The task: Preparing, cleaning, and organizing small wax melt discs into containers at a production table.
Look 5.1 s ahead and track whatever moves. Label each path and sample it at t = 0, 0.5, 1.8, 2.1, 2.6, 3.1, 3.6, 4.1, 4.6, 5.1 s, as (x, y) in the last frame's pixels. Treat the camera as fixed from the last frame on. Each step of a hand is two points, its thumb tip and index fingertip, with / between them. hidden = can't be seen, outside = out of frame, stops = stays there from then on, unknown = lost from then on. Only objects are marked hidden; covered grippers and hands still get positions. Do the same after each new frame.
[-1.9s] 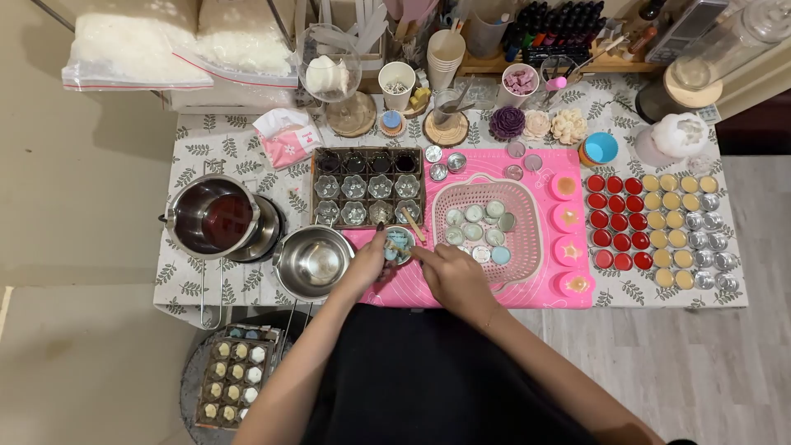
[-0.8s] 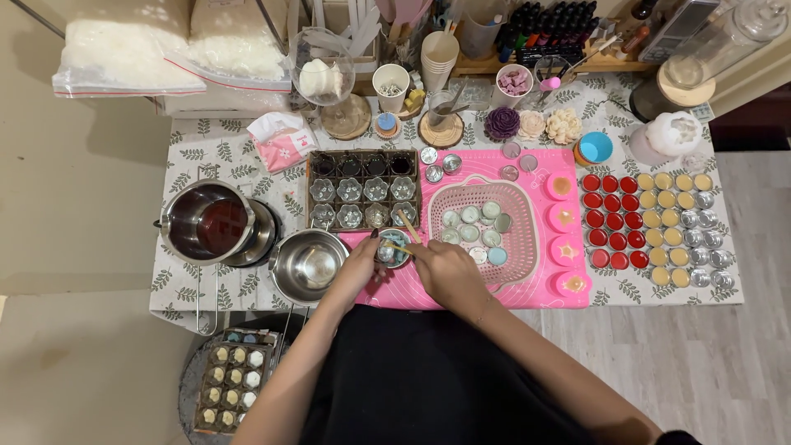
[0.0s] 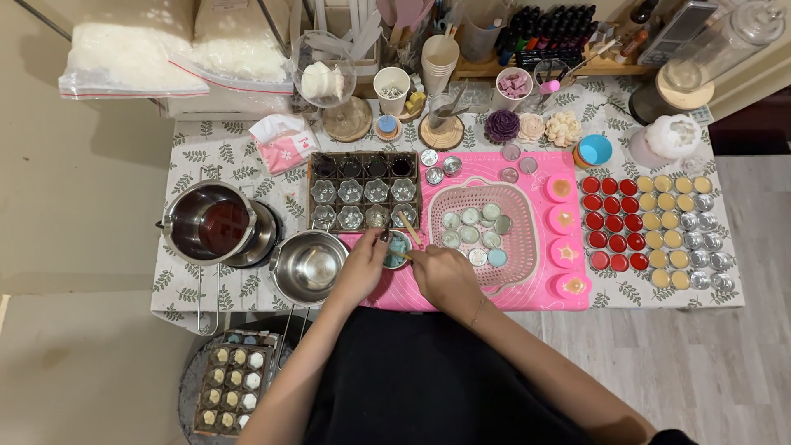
small metal spatula: (402, 255) (407, 255) (500, 258) (505, 264) (527, 256) (550, 248) (542, 240) stops
small aluminum tealight cup: (384, 248) (380, 247) (428, 166) stops
left hand: (384, 240)/(382, 230) (375, 243)/(375, 231) (433, 175)/(434, 171) (429, 173)/(427, 170) (478, 258)/(481, 242) (486, 265)/(506, 251) (491, 264)/(510, 250) (482, 263)/(492, 246) (488, 257)/(496, 235) (492, 267)/(485, 240)
right hand: (416, 263)/(410, 255) (424, 264)/(422, 256) (512, 280)/(510, 270) (517, 283)/(515, 271) (550, 264)/(547, 252) (565, 273)/(559, 261) (556, 265)/(551, 253) stops

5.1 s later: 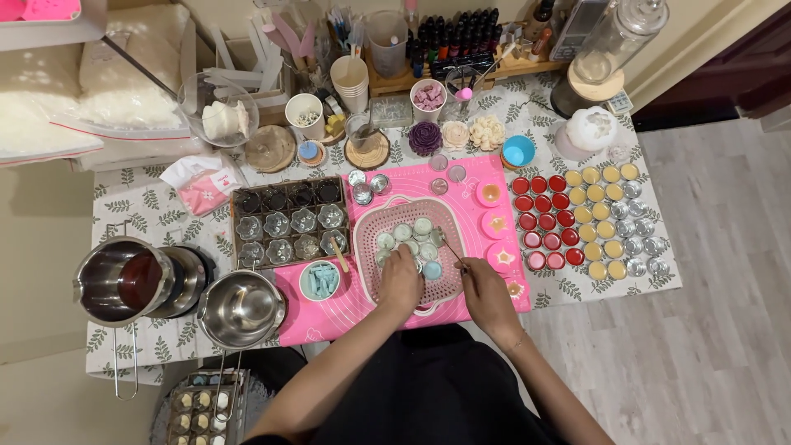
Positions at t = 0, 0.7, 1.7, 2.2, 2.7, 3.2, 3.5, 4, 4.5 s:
small metal spatula: (452, 251) (452, 248) (449, 252) (436, 258) (446, 260) (426, 262) (400, 267) (311, 298) (288, 301)
aluminum tealight cup with blue wax: hidden hidden hidden hidden (393, 265) (382, 272) (323, 285) (279, 291) (270, 289)
left hand: (416, 279)/(406, 253) (402, 279)/(394, 263) (401, 291)/(391, 264) (410, 287)/(396, 263) (401, 286)/(392, 269) (387, 277)/(395, 266) (311, 273)/(338, 265) (268, 282)/(295, 268) (259, 284)/(286, 269)
right hand: (466, 273)/(461, 262) (471, 275)/(465, 265) (469, 279)/(463, 268) (454, 280)/(446, 269) (465, 283)/(458, 272) (442, 279)/(440, 274) (412, 286)/(408, 284) (326, 311)/(326, 301) (300, 318)/(307, 316)

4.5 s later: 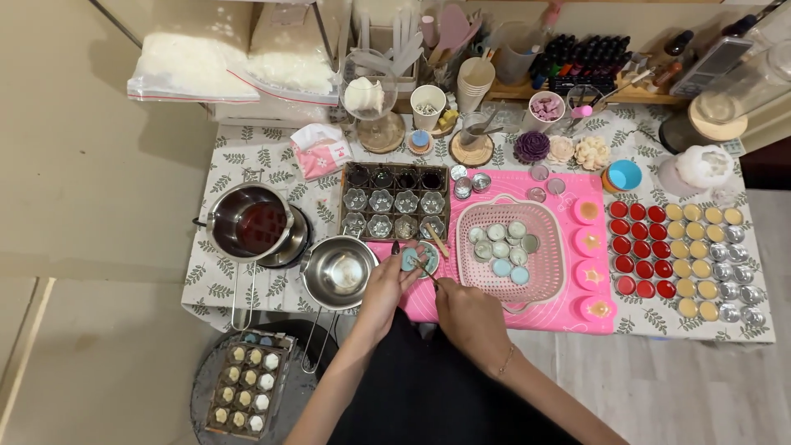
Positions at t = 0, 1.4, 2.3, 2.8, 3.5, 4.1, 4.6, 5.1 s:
left hand: (396, 253)/(416, 245) (402, 249)/(416, 244) (407, 249)/(419, 243) (404, 247)/(419, 243) (413, 253)/(421, 248) (412, 246)/(411, 245) (411, 251)/(416, 260) (409, 253)/(411, 260)
right hand: (440, 290)/(441, 290) (433, 276)/(435, 280) (436, 270)/(437, 277) (445, 272)/(439, 272) (448, 275)/(447, 280) (446, 274)/(438, 273) (450, 277)/(444, 282) (447, 278)/(440, 281)

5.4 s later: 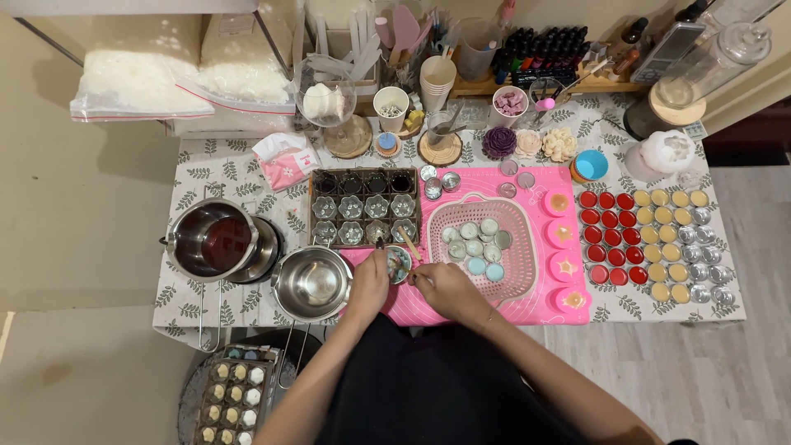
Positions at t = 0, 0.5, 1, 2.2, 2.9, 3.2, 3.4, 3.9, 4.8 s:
left hand: (385, 253)/(388, 262) (381, 259)/(391, 262) (376, 255)/(384, 259) (367, 249)/(391, 258) (370, 250)/(394, 262) (366, 247)/(394, 260) (374, 253)/(385, 266) (370, 253)/(386, 270) (378, 256)/(391, 273)

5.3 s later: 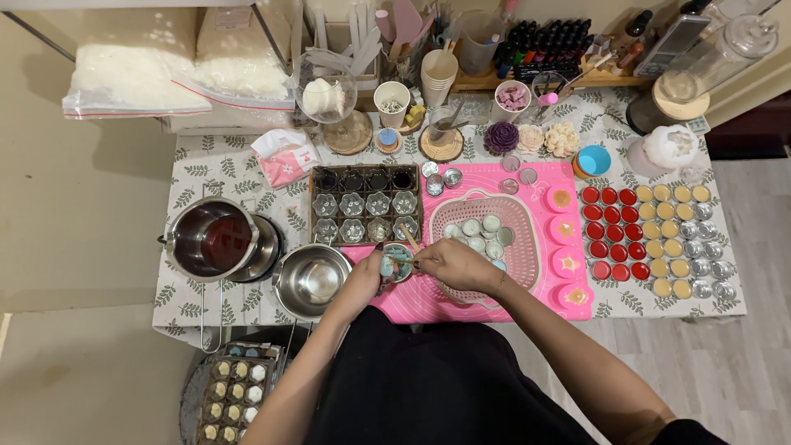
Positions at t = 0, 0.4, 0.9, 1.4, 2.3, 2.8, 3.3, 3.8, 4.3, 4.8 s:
left hand: (378, 254)/(392, 266) (373, 254)/(394, 267) (373, 248)/(392, 262) (372, 242)/(391, 265) (373, 242)/(373, 248) (370, 242)/(386, 266) (371, 245)/(365, 243) (362, 243)/(380, 269) (361, 248)/(390, 250) (364, 247)/(389, 251)
right hand: (419, 266)/(415, 265) (416, 272)/(407, 270) (417, 269)/(408, 265) (415, 265)/(405, 263) (430, 256)/(422, 251) (416, 265)/(406, 251) (426, 262)/(419, 251) (422, 267)/(414, 257) (408, 270)/(400, 259) (410, 270)/(403, 256)

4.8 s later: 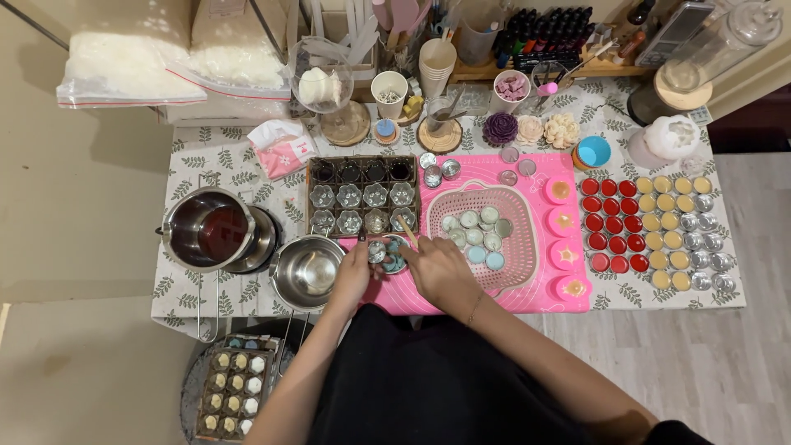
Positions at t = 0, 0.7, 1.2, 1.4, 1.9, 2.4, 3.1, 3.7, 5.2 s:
small metal spatula: (394, 248) (394, 249) (400, 248) (405, 248) (412, 258) (420, 258) (417, 263) (417, 256) (405, 252)
aluminum tealight cup with blue wax: (376, 252) (376, 252) (382, 250) (383, 251) (394, 259) (392, 262) (403, 246) (448, 165) (439, 155)
left hand: (366, 240)/(391, 243) (365, 240)/(389, 245) (379, 239)/(382, 245) (382, 240)/(381, 244) (398, 269)/(393, 245) (399, 272)/(389, 247) (399, 263)/(398, 240) (451, 180)/(450, 149) (298, 176)/(285, 161)
right hand: (412, 262)/(405, 248) (412, 262)/(408, 247) (418, 266)/(412, 250) (425, 269)/(419, 250) (439, 281)/(424, 259) (443, 294)/(428, 260) (445, 296)/(426, 263) (441, 291)/(427, 262) (428, 281)/(417, 254)

